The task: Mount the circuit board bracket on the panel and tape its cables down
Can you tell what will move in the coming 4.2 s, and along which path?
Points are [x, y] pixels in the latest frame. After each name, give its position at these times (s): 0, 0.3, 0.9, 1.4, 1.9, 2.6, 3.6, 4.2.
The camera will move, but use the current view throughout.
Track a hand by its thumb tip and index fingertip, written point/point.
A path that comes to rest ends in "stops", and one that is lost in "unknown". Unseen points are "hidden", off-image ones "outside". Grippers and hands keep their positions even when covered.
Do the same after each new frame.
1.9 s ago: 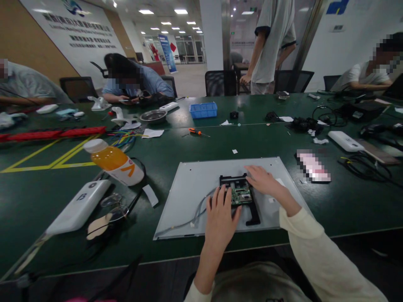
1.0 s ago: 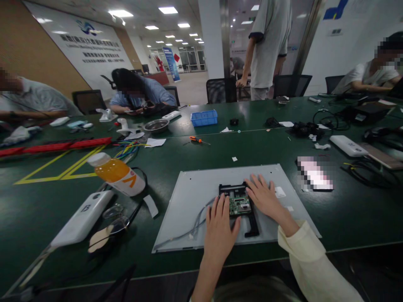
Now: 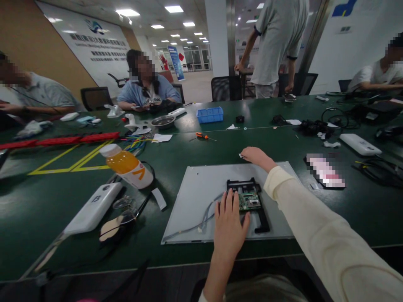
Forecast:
small square of white tape: [241, 155] [240, 154] [241, 167] [233, 180] [233, 179] [233, 180] [229, 174] [229, 174]
right hand: [245, 157]/[244, 158] [245, 156]/[244, 158] [244, 170]/[241, 170] [238, 181]/[237, 183] [237, 182]/[237, 184] [237, 181]/[234, 182] [312, 186]/[310, 182] [317, 185]/[314, 184]

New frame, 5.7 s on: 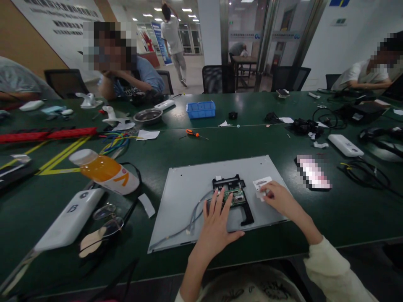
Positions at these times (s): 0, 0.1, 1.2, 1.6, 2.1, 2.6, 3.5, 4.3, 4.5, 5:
short piece of white tape: [261, 195] [260, 194] [250, 192] [250, 193] [249, 194] [250, 193] [250, 200] stops
long strip of white tape: [147, 205] [147, 205] [147, 205] [147, 205] [147, 205] [147, 205] [148, 207] [189, 210] [198, 214] [195, 211]
left hand: [239, 229]/[233, 195] [239, 229]/[233, 195] [250, 211]/[247, 193] [253, 212]/[250, 195] [251, 210]/[250, 196] [252, 215]/[249, 199] [144, 202]/[146, 190] [181, 197]/[184, 195] [191, 200]/[195, 198] [191, 208]/[193, 199]
right hand: [265, 197]/[260, 193] [264, 196]/[260, 194] [253, 191]/[253, 189] [253, 192]/[253, 191] [251, 195]/[246, 193] [253, 196]/[249, 190] [256, 208]/[254, 191] [257, 207]/[255, 191] [250, 210]/[245, 193] [202, 251]/[196, 227]

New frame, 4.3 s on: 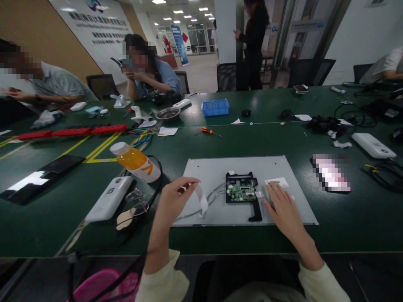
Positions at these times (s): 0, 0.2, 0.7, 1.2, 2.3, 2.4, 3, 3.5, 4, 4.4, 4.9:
short piece of white tape: [259, 194] [259, 194] [259, 194] [259, 194] [259, 194] [259, 194] [259, 194] [259, 194] [259, 194] [259, 191] [298, 194]
long strip of white tape: [202, 198] [210, 203] [207, 200] [210, 200] [209, 202] [210, 201] [207, 195] [180, 188] stops
left hand: [196, 185]/[198, 184] [205, 189]/[208, 189] [205, 197]/[206, 189] [209, 203]/[209, 192] [213, 210]/[214, 201] [215, 215]/[216, 204] [205, 210]/[212, 203] [179, 201]/[185, 195] [219, 178]/[223, 171] [233, 176]/[234, 173] [232, 171]/[235, 172]
right hand: [267, 201]/[265, 186] [259, 203]/[255, 187] [213, 235]/[209, 214] [206, 253]/[209, 215] [267, 208]/[261, 195] [270, 206]/[264, 193] [264, 197]/[257, 194] [269, 198]/[264, 190] [272, 195]/[267, 189] [265, 196]/[258, 191] [296, 209]/[292, 197]

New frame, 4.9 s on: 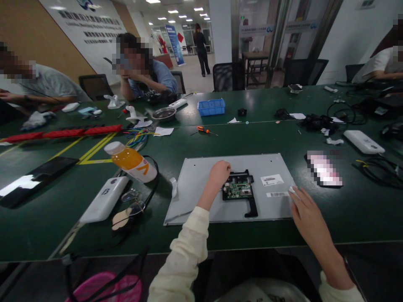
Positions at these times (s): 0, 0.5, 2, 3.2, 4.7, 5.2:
small square of white tape: [229, 169] [228, 139] [224, 147] [224, 147] [224, 147] [228, 144]
left hand: [228, 169]/[231, 170] [226, 144]/[228, 143] [230, 170]/[227, 161] [229, 170]/[227, 162] [210, 160]/[213, 164] [212, 162]/[215, 166]
right hand: [291, 204]/[286, 193] [264, 212]/[259, 197] [283, 208]/[283, 192] [227, 146]/[227, 148] [234, 146]/[235, 142] [228, 143]/[229, 142]

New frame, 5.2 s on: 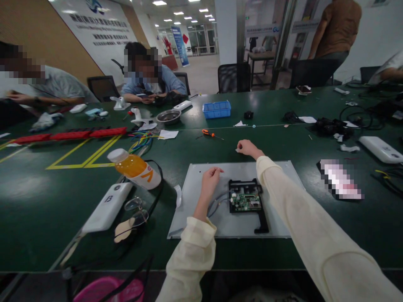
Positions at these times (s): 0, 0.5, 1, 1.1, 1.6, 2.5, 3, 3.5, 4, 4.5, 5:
small square of white tape: [237, 150] [245, 164] [258, 169] [258, 169] [257, 170] [239, 176] stops
left hand: [220, 169]/[223, 173] [224, 171]/[227, 174] [227, 173]/[230, 176] [228, 174]/[231, 174] [233, 183]/[235, 181] [232, 181]/[235, 181] [231, 181]/[238, 176] [232, 182]/[240, 181] [232, 181]/[238, 175] stops
right hand: [236, 148]/[237, 146] [243, 160]/[242, 161] [260, 162]/[252, 161] [263, 162]/[255, 160] [260, 171]/[259, 167] [241, 174]/[237, 172] [240, 176]/[235, 175] [240, 176]/[236, 175] [242, 180]/[238, 181] [244, 177]/[240, 172] [240, 179]/[237, 175]

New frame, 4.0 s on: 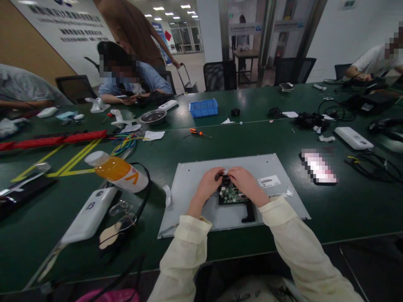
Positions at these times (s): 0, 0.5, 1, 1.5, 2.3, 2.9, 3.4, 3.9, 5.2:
short piece of white tape: [290, 193] [290, 193] [290, 193] [290, 193] [290, 193] [290, 193] [291, 188] [280, 190] [252, 193]
left hand: [220, 178]/[226, 171] [220, 178]/[225, 171] [220, 178]/[223, 171] [220, 178]/[224, 172] [220, 178]/[226, 174] [222, 178]/[228, 176] [220, 174]/[225, 167] [231, 197]/[236, 190] [252, 206]/[254, 193]
right hand: [230, 176]/[226, 178] [232, 173]/[227, 168] [228, 175]/[225, 172] [229, 171]/[226, 170] [227, 172]/[223, 173] [249, 175]/[244, 173] [291, 191]/[286, 183] [280, 192]/[277, 190] [256, 192]/[255, 192]

